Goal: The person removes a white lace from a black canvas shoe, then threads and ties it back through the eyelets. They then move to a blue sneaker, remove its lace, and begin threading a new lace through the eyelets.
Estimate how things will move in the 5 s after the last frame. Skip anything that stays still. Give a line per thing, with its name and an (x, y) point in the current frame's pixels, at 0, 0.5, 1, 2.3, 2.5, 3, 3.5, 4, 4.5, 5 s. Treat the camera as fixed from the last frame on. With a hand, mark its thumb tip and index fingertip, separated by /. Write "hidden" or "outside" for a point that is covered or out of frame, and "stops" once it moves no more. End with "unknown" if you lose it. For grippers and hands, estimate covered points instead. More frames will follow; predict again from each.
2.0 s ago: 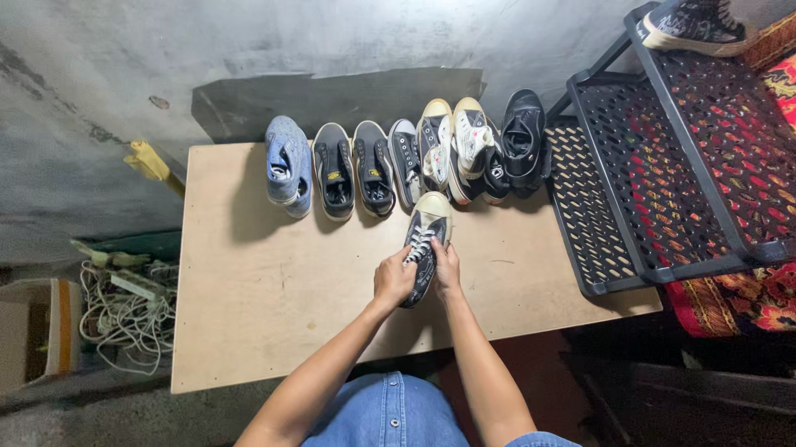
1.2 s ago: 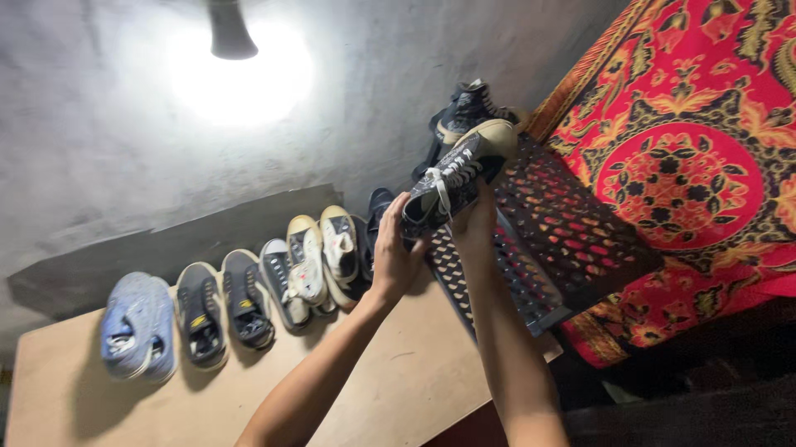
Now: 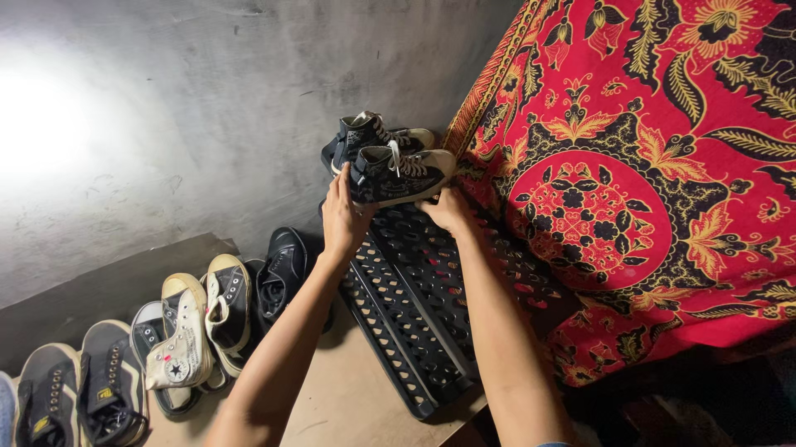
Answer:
black high-top canvas shoe: (398, 176) (396, 194) stops
blue speckled sneaker: (4, 410) (4, 410) (4, 410) (113, 416) (147, 436) outside outside outside outside outside
white shoelace: hidden hidden hidden hidden hidden hidden outside outside outside (185, 401)
left hand: (376, 205)/(344, 162) (299, 260)/(273, 226) (61, 399)/(26, 385) outside outside outside outside/(199, 440) (194, 435)/(195, 430) outside (184, 436)/(187, 408)
right hand: (419, 204)/(432, 191) (341, 230)/(360, 203) (116, 406)/(134, 375) outside/(132, 407) outside/(176, 420) outside/(238, 424) outside/(244, 434) outside (208, 426)/(202, 423) (176, 393)/(171, 383)

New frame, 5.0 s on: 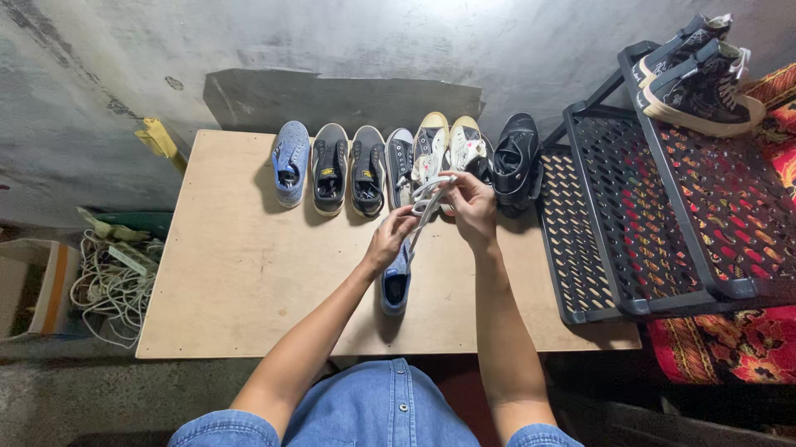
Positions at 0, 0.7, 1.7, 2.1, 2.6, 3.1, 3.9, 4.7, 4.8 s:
white shoelace: (428, 199) (469, 219) (459, 222) (465, 228) (472, 241) (474, 244) (472, 243) (465, 242) (463, 237)
left hand: (412, 226)/(412, 209) (412, 217)/(410, 219) (402, 208)/(404, 208) (387, 210)/(389, 211) (412, 231)/(410, 228) (404, 259)/(404, 247) (403, 250)/(400, 246) (388, 200)/(386, 201) (386, 178)/(386, 178)
right hand: (447, 183)/(442, 175) (490, 209)/(511, 191) (470, 194)/(462, 187) (486, 211)/(486, 199) (416, 237)/(414, 224) (422, 250)/(422, 249) (411, 257)/(419, 249) (407, 255)/(412, 259) (406, 254)/(411, 260)

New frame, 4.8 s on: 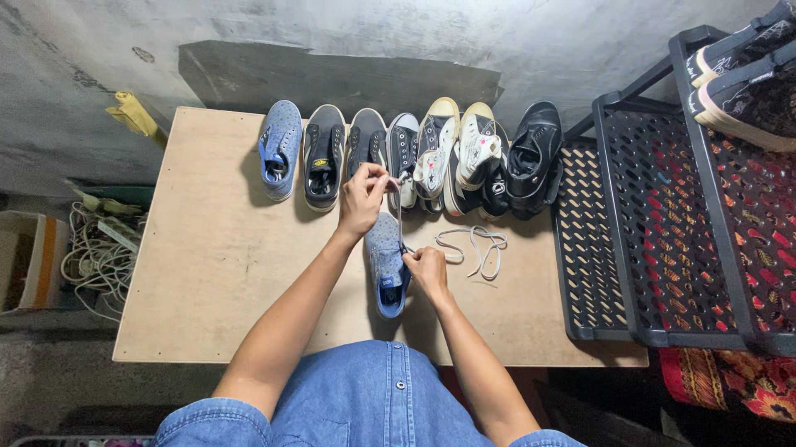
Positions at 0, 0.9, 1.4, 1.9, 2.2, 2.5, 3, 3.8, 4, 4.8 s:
white shoelace: (468, 248) (477, 249) (473, 248) (471, 249) (472, 250) (471, 249) (459, 245) (461, 243) (438, 244) (408, 244)
left hand: (386, 178)/(386, 178) (384, 243)/(361, 229) (374, 249)/(376, 244) (371, 250)/(376, 245) (373, 242)/(375, 243) (370, 239)/(370, 239) (313, 181)/(312, 179) (365, 225)/(363, 223) (343, 195)/(342, 194) (372, 239)/(369, 239)
right hand: (407, 255)/(413, 260) (420, 206)/(420, 202) (391, 241)/(393, 237) (383, 246)/(386, 242) (381, 247)/(382, 241) (390, 256)/(392, 226) (393, 256)/(404, 219) (401, 254)/(410, 250) stops

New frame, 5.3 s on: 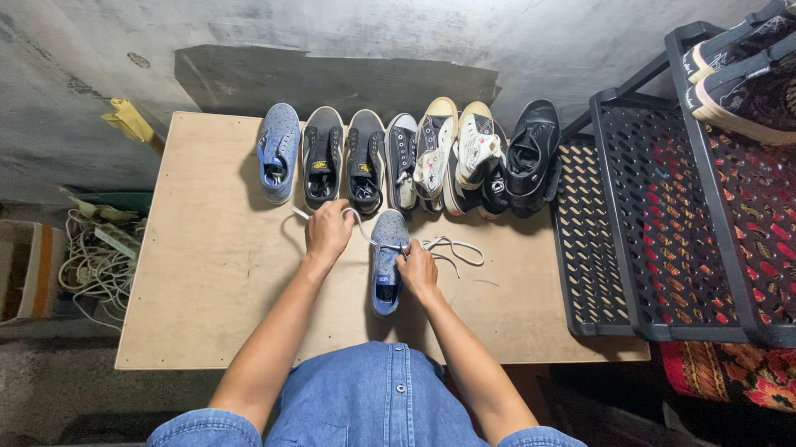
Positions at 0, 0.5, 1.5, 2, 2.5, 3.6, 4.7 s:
white shoelace: (398, 246) (398, 244) (406, 248) (381, 226) (390, 213) (396, 242) (394, 244)
left hand: (351, 212)/(346, 203) (376, 244)/(373, 240) (368, 209)/(354, 223) (377, 193)/(377, 206) (315, 145)/(326, 158) (388, 203)/(395, 201) (409, 192)/(417, 186)
right hand: (400, 256)/(409, 252) (398, 251)/(410, 254) (488, 182)/(490, 174) (387, 205)/(385, 193) (419, 198)/(418, 194) (405, 215)/(401, 197) (421, 194)/(416, 178)

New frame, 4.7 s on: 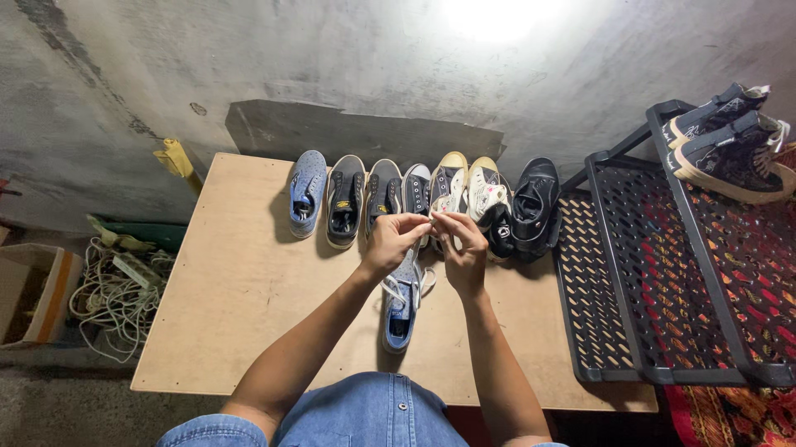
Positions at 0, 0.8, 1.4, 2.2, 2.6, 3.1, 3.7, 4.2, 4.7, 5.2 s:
white shoelace: (412, 271) (422, 203) (412, 210) (431, 177) (443, 182) (431, 181) (423, 223) (440, 296) (386, 277) (387, 278)
left hand: (426, 226)/(432, 222) (449, 126)/(453, 119) (432, 147)/(436, 142) (470, 94)/(479, 89) (483, 96)/(490, 88) (461, 99)/(469, 94) (442, 118)/(449, 110) (361, 230)/(360, 230) (398, 286)/(387, 282) (385, 290)/(388, 286)
right hand: (438, 226)/(434, 212) (392, 283)/(399, 272) (396, 274)/(393, 271) (398, 271)/(399, 269) (396, 275)/(393, 272) (406, 262)/(403, 255) (508, 155)/(508, 148) (536, 223)/(535, 214) (423, 280)/(423, 277) (405, 283)/(406, 280)

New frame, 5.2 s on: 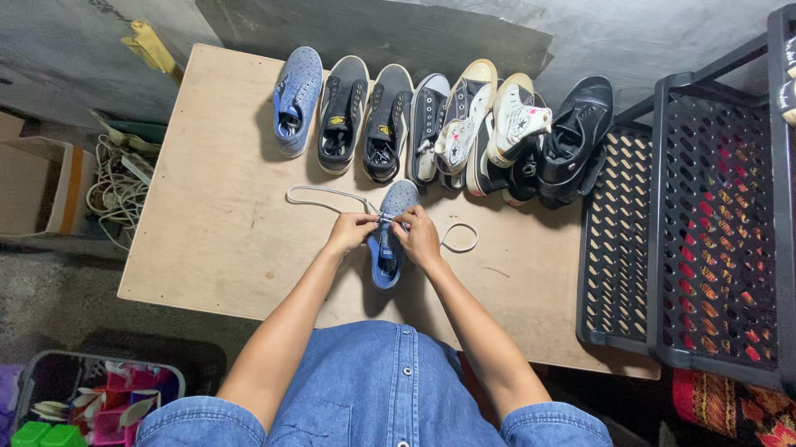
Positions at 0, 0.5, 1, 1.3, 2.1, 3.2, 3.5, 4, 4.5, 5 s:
white shoelace: (377, 214) (375, 213) (376, 213) (375, 213) (369, 213) (363, 214) (364, 210) (342, 212) (349, 206) (342, 210)
left hand: (376, 225)/(380, 220) (375, 226)/(379, 221) (374, 225)/(379, 221) (373, 225)/(378, 221) (367, 218)/(366, 219) (365, 224)/(369, 212) (374, 219)/(373, 216) (306, 212)/(304, 207) (370, 226)/(373, 219) (329, 197)/(324, 196)
right hand: (393, 224)/(396, 220) (390, 226)/(392, 222) (389, 227)/(392, 222) (390, 225)/(393, 222) (380, 239)/(384, 218) (397, 234)/(404, 228) stops

